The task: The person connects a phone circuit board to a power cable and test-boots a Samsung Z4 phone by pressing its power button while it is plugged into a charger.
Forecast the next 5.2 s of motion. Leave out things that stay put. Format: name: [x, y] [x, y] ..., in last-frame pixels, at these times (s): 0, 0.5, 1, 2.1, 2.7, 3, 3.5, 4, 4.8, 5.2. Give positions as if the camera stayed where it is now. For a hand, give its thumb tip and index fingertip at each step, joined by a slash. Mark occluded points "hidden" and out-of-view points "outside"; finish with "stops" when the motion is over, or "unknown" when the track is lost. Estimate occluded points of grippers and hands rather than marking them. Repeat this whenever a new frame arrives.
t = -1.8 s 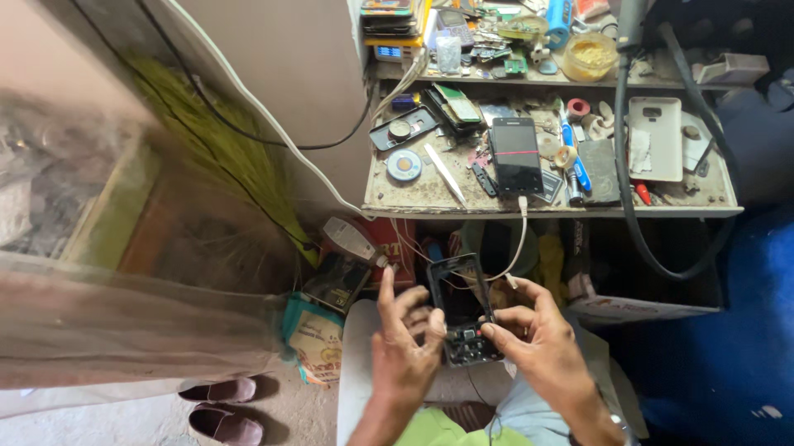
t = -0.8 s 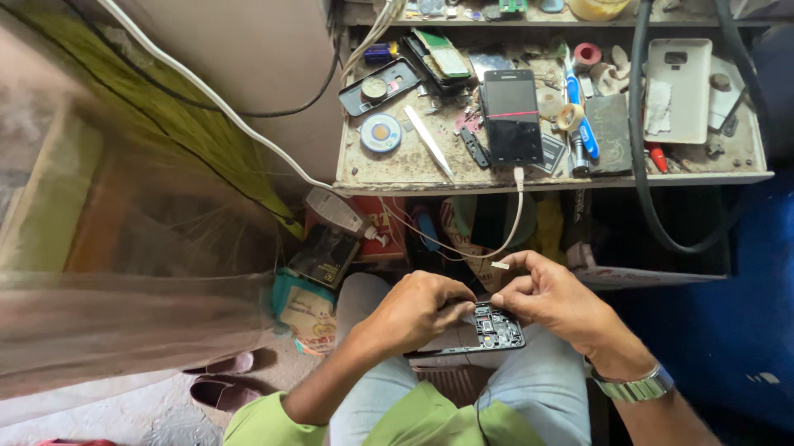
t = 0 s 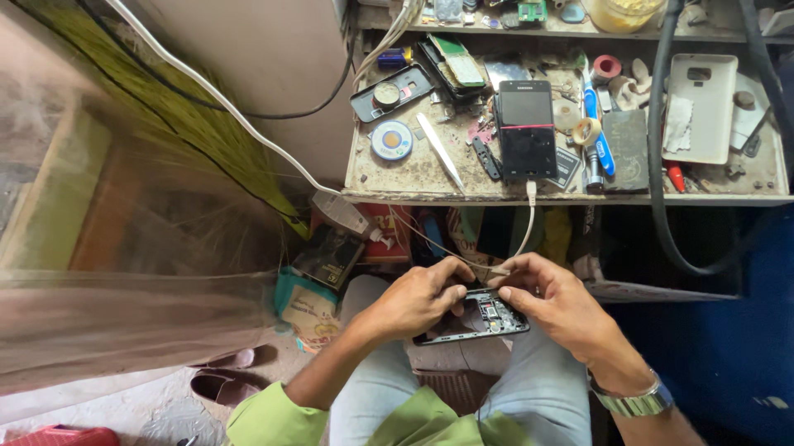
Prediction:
black phone mid-frame: [473, 317] [472, 322] [470, 324] [463, 322] [457, 324] [460, 325] [460, 328] [459, 327] [429, 320] [441, 317]
metal tweezers: [440, 152] [440, 152] [440, 152] [440, 152] [440, 152] [440, 152] [440, 152] [440, 152] [466, 123] [527, 278]
small white phone part: [500, 271] [481, 284] [475, 286] hidden hidden hidden hidden hidden hidden hidden
left hand: [465, 290]/[467, 278] [471, 282]/[471, 279] [465, 283]/[462, 282] [468, 290]/[462, 289] [461, 296]/[461, 299] [467, 303]/[466, 292] [470, 309]/[476, 300] [459, 307]/[460, 291] [422, 298]/[415, 287] [431, 291]/[421, 282]
right hand: [503, 291]/[495, 274] [499, 297]/[482, 287] [485, 287]/[487, 286] [475, 298]/[483, 288] [486, 299]/[480, 288] [487, 293]/[486, 301] [489, 296]/[489, 304] [497, 296]/[491, 289] [465, 166]/[475, 134] [484, 279]/[485, 275]

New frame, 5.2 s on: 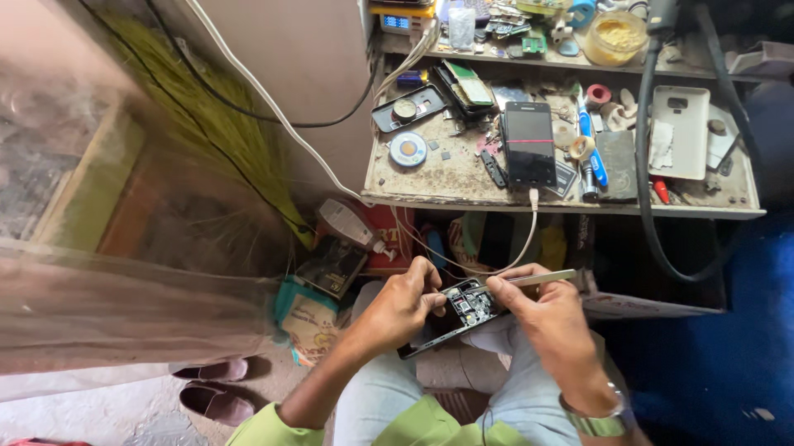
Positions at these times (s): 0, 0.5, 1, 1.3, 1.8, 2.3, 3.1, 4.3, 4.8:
black phone mid-frame: [452, 317] [448, 318] [446, 317] [447, 316] [444, 315] [441, 312] [439, 315] [449, 332] [452, 205]
metal tweezers: [533, 280] [516, 282] [517, 281] [514, 279] [509, 277] [506, 273] [542, 275] [508, 282] [590, 178]
left hand: [442, 293]/[433, 285] [440, 293]/[429, 284] [437, 295]/[438, 285] [439, 291]/[440, 283] [438, 291]/[439, 284] [439, 296]/[446, 284] [439, 287]/[442, 289] [456, 305]/[445, 315] [433, 172]/[430, 152]
right hand: [493, 282]/[493, 279] [479, 284]/[480, 281] [484, 282]/[483, 275] [481, 281]/[479, 275] [480, 279]/[477, 276] [481, 278]/[478, 275] [522, 269]/[508, 267] [493, 299]/[474, 296] [585, 203]/[589, 175]

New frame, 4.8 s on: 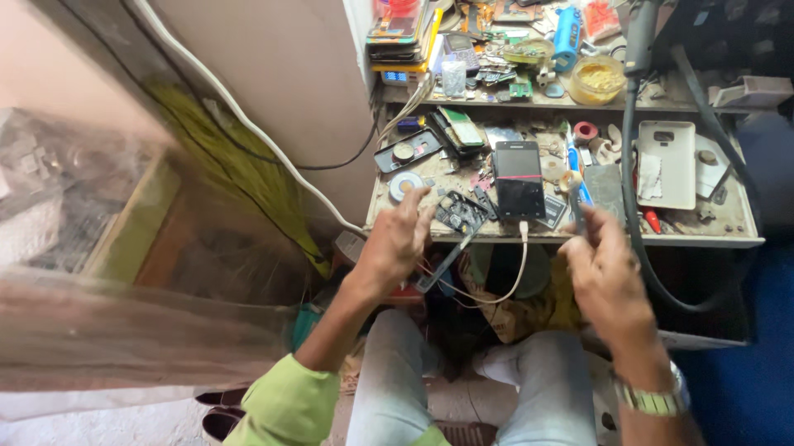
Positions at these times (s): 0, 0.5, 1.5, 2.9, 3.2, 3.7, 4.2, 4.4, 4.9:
black phone mid-frame: [449, 240] [448, 202] stops
metal tweezers: [576, 213] [551, 171] stops
left hand: [429, 210]/[427, 192] [424, 182]/[418, 200] [404, 382]/[364, 339] [424, 435]/[421, 391] outside/[423, 441] [411, 410]/[399, 360] [404, 387]/[367, 345] stops
right hand: [574, 237]/[578, 210] [560, 217]/[567, 196] [530, 376]/[579, 351] [522, 364]/[572, 345] [520, 363]/[571, 344] [517, 362]/[567, 346] [517, 361]/[564, 347] [523, 358]/[570, 346] [526, 358]/[569, 344]

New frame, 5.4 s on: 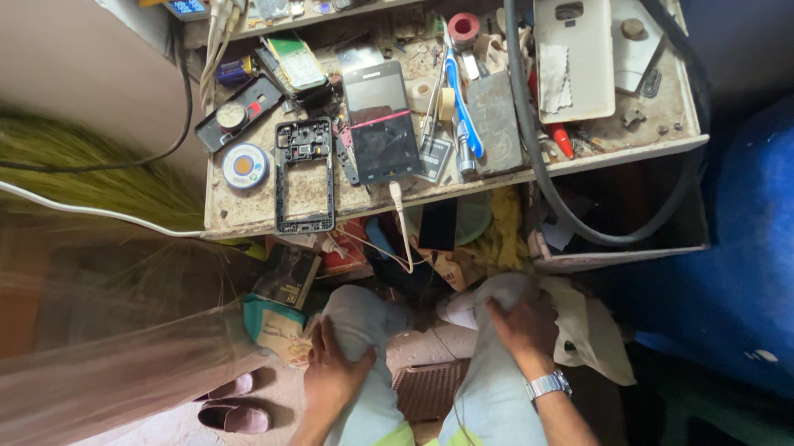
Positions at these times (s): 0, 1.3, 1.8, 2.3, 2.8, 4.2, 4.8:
Samsung phone with red rubber band: [381, 121] [381, 121] [390, 118] [406, 119] [413, 120] [344, 294] [377, 326]
white charging cable: [403, 228] [403, 228] [409, 245] [382, 263] [398, 229] [378, 398] [388, 432]
left hand: [373, 352]/[321, 316] [346, 338]/[319, 315] [300, 217]/[292, 231] [285, 217]/[301, 236] [296, 211]/[301, 228] [323, 278]/[371, 245] [336, 298]/[412, 293]
right hand: [487, 302]/[536, 273] [476, 276]/[493, 261] [401, 172]/[410, 176] [377, 189]/[396, 196] [406, 146]/[455, 109] [363, 348]/[368, 311] [379, 387]/[387, 331]

